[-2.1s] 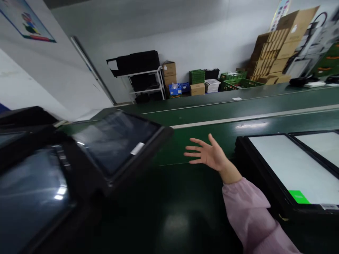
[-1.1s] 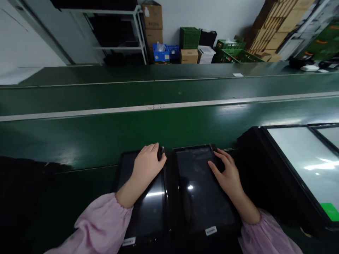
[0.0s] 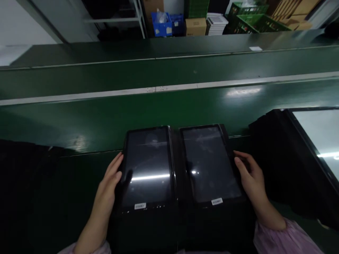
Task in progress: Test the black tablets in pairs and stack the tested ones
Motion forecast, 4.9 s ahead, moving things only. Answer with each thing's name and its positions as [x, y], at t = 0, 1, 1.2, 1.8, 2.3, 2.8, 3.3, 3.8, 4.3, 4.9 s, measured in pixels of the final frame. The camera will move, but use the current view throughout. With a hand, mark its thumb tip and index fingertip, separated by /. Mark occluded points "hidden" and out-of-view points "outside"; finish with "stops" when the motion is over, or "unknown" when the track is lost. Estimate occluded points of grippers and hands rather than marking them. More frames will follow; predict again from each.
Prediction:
left hand: [120, 166]/[124, 154] [131, 173]/[117, 153] [129, 178]/[117, 156] [138, 193]/[118, 159] [142, 196]/[120, 159] [147, 182]/[121, 157] [145, 195]/[120, 159] [146, 185]/[119, 157] [134, 176]/[114, 156] [143, 180]/[119, 155]
right hand: [233, 155]/[230, 153] [230, 183]/[216, 178] [229, 188]/[220, 189] [227, 193]/[227, 208] [228, 192]/[228, 208] [231, 189]/[233, 206] [229, 187]/[231, 204] stops

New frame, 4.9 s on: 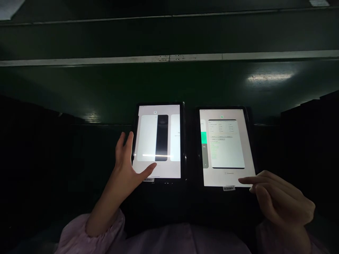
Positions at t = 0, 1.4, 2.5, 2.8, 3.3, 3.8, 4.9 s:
left hand: [153, 158]/[130, 130] [144, 155]/[121, 131] [139, 151]/[123, 131] [144, 160]/[124, 132] [140, 160]/[124, 132] [139, 160]/[124, 132] [138, 170]/[126, 134]
right hand: [253, 178]/[252, 198] [252, 177]/[253, 197] [252, 177]/[253, 197] [251, 176]/[252, 197] [252, 176]/[252, 198] [251, 176]/[251, 197] [224, 170]/[218, 163]

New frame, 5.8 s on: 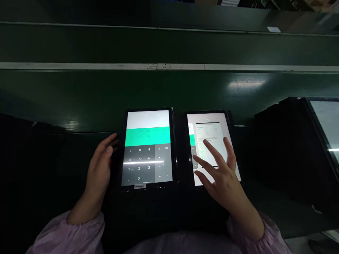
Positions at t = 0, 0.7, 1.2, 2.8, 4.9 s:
left hand: [114, 141]/[116, 135] [107, 145]/[114, 139] [132, 167]/[124, 134] [113, 137]/[109, 122] [116, 135]/[114, 125]
right hand: [199, 169]/[194, 158] [163, 143]/[159, 138] [167, 143]/[159, 135] [229, 141]/[219, 138] [238, 142]/[226, 138]

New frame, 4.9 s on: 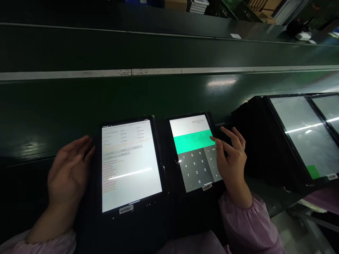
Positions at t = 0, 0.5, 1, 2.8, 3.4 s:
right hand: [217, 140]/[207, 138] [214, 142]/[204, 138] [200, 142]/[191, 138] [195, 155]/[188, 161] [193, 132]/[186, 126]

